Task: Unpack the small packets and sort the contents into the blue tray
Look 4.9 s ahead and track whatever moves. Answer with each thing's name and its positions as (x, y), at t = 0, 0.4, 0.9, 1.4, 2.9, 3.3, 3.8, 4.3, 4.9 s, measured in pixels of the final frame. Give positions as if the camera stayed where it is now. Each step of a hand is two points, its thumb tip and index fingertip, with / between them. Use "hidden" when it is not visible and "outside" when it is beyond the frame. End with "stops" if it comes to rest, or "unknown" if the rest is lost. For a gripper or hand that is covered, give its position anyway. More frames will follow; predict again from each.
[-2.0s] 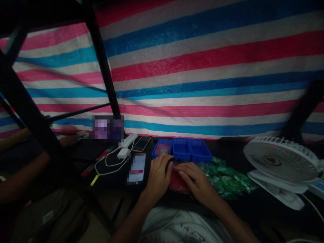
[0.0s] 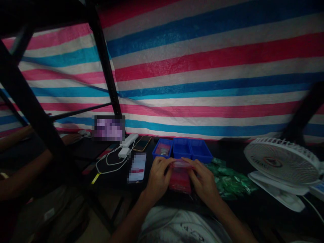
pink packet with metal parts: (180, 165) (178, 162) (179, 162) (181, 165) (180, 165) (181, 164) (178, 157) (180, 160) (179, 163)
left hand: (172, 166)/(176, 160) (168, 164)/(175, 157) (173, 166)/(170, 153) (174, 166)/(177, 164) (173, 166)/(168, 151) (175, 166)/(173, 168) (170, 158)/(173, 154) (176, 163)/(172, 154) (173, 164)/(173, 162)
right hand: (189, 168)/(182, 159) (192, 168)/(181, 159) (189, 167)/(185, 163) (187, 168)/(187, 155) (188, 167)/(188, 157) (189, 165)/(187, 164) (191, 153)/(185, 156) (188, 163)/(187, 158) (192, 168)/(187, 163)

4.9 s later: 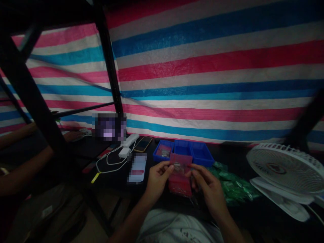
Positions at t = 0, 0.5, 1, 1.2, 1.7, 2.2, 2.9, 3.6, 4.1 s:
pink packet with metal parts: (180, 166) (180, 167) (179, 166) (180, 167) (175, 163) (180, 161) (176, 162) (175, 160) (175, 163)
left hand: (174, 166)/(174, 164) (174, 167)/(172, 160) (173, 166)/(172, 161) (173, 166)/(171, 162) (171, 164)/(169, 162) (174, 165)/(174, 163) (171, 163)/(169, 158) (167, 163)/(169, 157) (173, 167)/(176, 165)
right hand: (194, 171)/(189, 166) (192, 173)/(187, 167) (189, 170)/(192, 163) (188, 170)/(189, 162) (183, 161)/(179, 164) (189, 160)/(185, 159) (183, 164)/(185, 154) (185, 164)/(181, 158) (183, 170)/(181, 156)

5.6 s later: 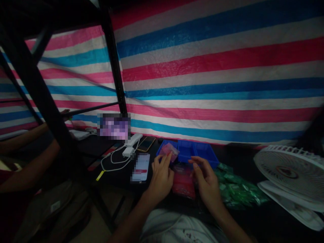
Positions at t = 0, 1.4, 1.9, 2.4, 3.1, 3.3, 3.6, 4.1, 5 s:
pink packet with metal parts: (183, 182) (183, 182) (183, 182) (183, 182) (180, 171) (181, 172) (181, 172) (183, 175) (182, 170)
left hand: (169, 169)/(173, 153) (166, 166)/(171, 157) (164, 167)/(170, 156) (164, 165)/(169, 154) (174, 167)/(179, 166) (176, 169)/(180, 167) (176, 169)/(180, 168) (180, 174)/(183, 171) (173, 167)/(178, 166)
right hand: (195, 164)/(193, 159) (180, 181)/(180, 182) (178, 183)/(179, 181) (175, 188)/(178, 182) (185, 173)/(182, 177) (187, 171)/(186, 177) (186, 173)/(186, 175) (190, 171)/(187, 172) (190, 172)/(185, 163)

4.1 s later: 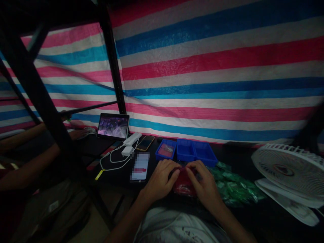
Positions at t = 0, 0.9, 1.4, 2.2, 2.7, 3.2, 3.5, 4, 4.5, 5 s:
pink packet with metal parts: (183, 173) (182, 169) (185, 171) (184, 167) (182, 165) (180, 165) (180, 163) (182, 164) (180, 162) (183, 164)
left hand: (179, 172)/(183, 169) (173, 165)/(177, 164) (173, 167)/(178, 164) (177, 168)/(176, 168) (175, 167)/(176, 168) (169, 166)/(177, 162) (173, 167)/(175, 164) (172, 166)/(174, 161) (169, 166)/(176, 161) (173, 167)/(168, 153)
right hand: (189, 169)/(186, 170) (189, 171)/(184, 161) (191, 168)/(189, 169) (190, 169)/(186, 169) (191, 170)/(186, 165) (196, 171)/(186, 163) (191, 173)/(185, 168) (190, 171)/(189, 163) (193, 172)/(185, 164) (190, 171)/(188, 170)

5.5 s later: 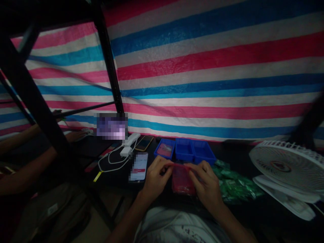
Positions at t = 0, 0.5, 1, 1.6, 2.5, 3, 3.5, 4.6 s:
pink packet with metal parts: (180, 166) (179, 160) (178, 167) (175, 161) (169, 151) (166, 150) stops
pink packet with metal parts: (182, 182) (182, 182) (182, 182) (182, 182) (182, 182) (182, 182) (182, 182) (179, 175)
left hand: (171, 167)/(174, 166) (174, 173)/(175, 159) (172, 167)/(176, 165) (168, 165)/(172, 162) (171, 165)/(171, 153) (172, 166)/(172, 154) (171, 164)/(173, 152) (166, 160)/(167, 152)
right hand: (191, 171)/(185, 165) (190, 171)/(183, 161) (187, 172)/(183, 170) (189, 170)/(185, 164) (187, 171)/(183, 166) (187, 172)/(182, 166) (186, 172)/(182, 167) (189, 175)/(184, 176)

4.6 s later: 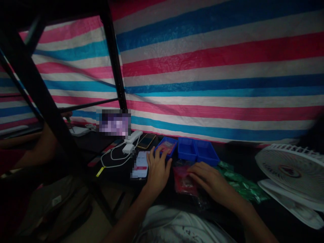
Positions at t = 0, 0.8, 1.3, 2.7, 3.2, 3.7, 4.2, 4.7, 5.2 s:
pink packet with metal parts: (184, 175) (189, 155) (184, 160) (181, 157) (180, 156) (181, 158) (181, 157) (181, 153) (166, 146)
left hand: (168, 159)/(169, 150) (182, 159)/(181, 158) (177, 163)/(177, 165) (174, 158)/(168, 152) (174, 158)/(167, 151) (175, 159)/(171, 152) (174, 158)/(176, 157) (176, 160)/(170, 153) (163, 152)/(161, 146)
right hand: (191, 175)/(186, 175) (193, 147)/(191, 147) (186, 156)/(185, 158) (185, 159)/(183, 148) (186, 158)/(181, 150) (185, 159)/(183, 161) (188, 153)/(184, 153) (186, 158)/(185, 156) (188, 151)/(184, 148)

